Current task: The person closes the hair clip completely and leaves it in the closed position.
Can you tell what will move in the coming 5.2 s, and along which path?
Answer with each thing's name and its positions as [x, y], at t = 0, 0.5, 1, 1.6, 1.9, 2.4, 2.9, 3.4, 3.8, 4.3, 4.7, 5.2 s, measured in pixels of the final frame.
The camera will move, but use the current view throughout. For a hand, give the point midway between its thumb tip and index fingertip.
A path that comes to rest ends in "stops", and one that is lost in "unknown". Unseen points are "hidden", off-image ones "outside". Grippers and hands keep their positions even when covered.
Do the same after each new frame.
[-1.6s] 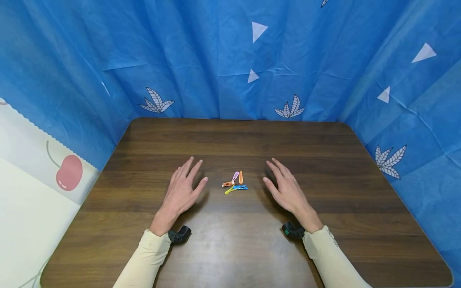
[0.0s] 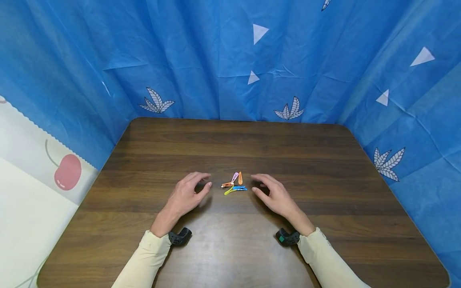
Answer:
left hand: [209, 182] [213, 184] [215, 184] [217, 186] [217, 188] [219, 188] [220, 189] [221, 190] stops
right hand: [252, 184] [248, 187] [246, 188] stops

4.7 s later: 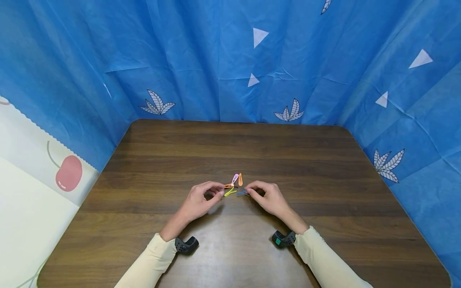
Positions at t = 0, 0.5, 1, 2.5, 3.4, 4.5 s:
left hand: [223, 192] [224, 193] [227, 195] [234, 201] stops
right hand: [246, 191] [246, 192] [245, 193] [243, 196] [241, 198] [240, 200]

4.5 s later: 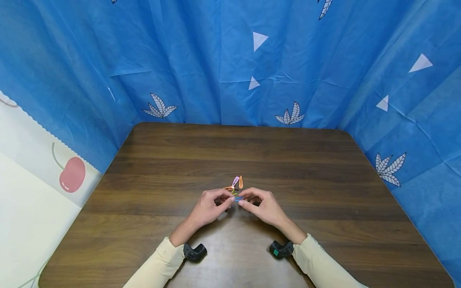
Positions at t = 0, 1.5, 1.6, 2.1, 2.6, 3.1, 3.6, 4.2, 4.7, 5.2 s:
right hand: [239, 202] [239, 204] [239, 205] [239, 207] [240, 209] stops

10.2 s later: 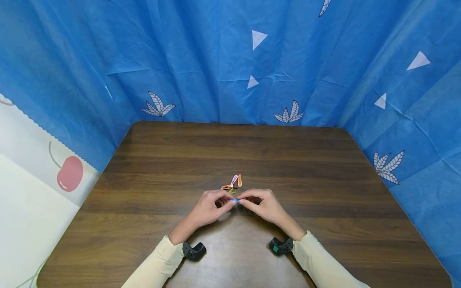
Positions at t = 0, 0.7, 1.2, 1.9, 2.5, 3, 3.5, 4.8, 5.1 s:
blue snap hair clip: [236, 201] [236, 201] [236, 200] [239, 197] [247, 187] [250, 185] stops
left hand: [235, 205] [235, 205] [235, 205] [233, 202] [229, 197] [225, 196] stops
right hand: [239, 203] [240, 203] [240, 203] [243, 199] [250, 189] [254, 187] stops

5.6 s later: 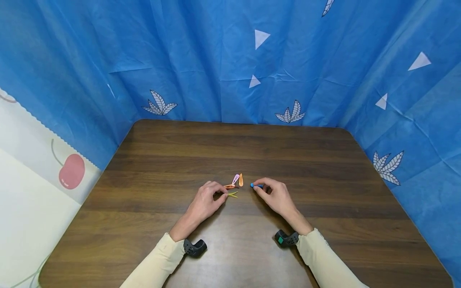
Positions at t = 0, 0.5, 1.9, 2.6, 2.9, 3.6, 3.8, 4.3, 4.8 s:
yellow snap hair clip: [232, 194] [235, 194] [240, 197] [240, 197] [241, 199] stops
left hand: [226, 196] [229, 195] [234, 198] [235, 201] [236, 201] [236, 202] [236, 202] stops
right hand: [254, 188] [251, 190] [244, 201] [245, 201] [244, 201] [243, 204] stops

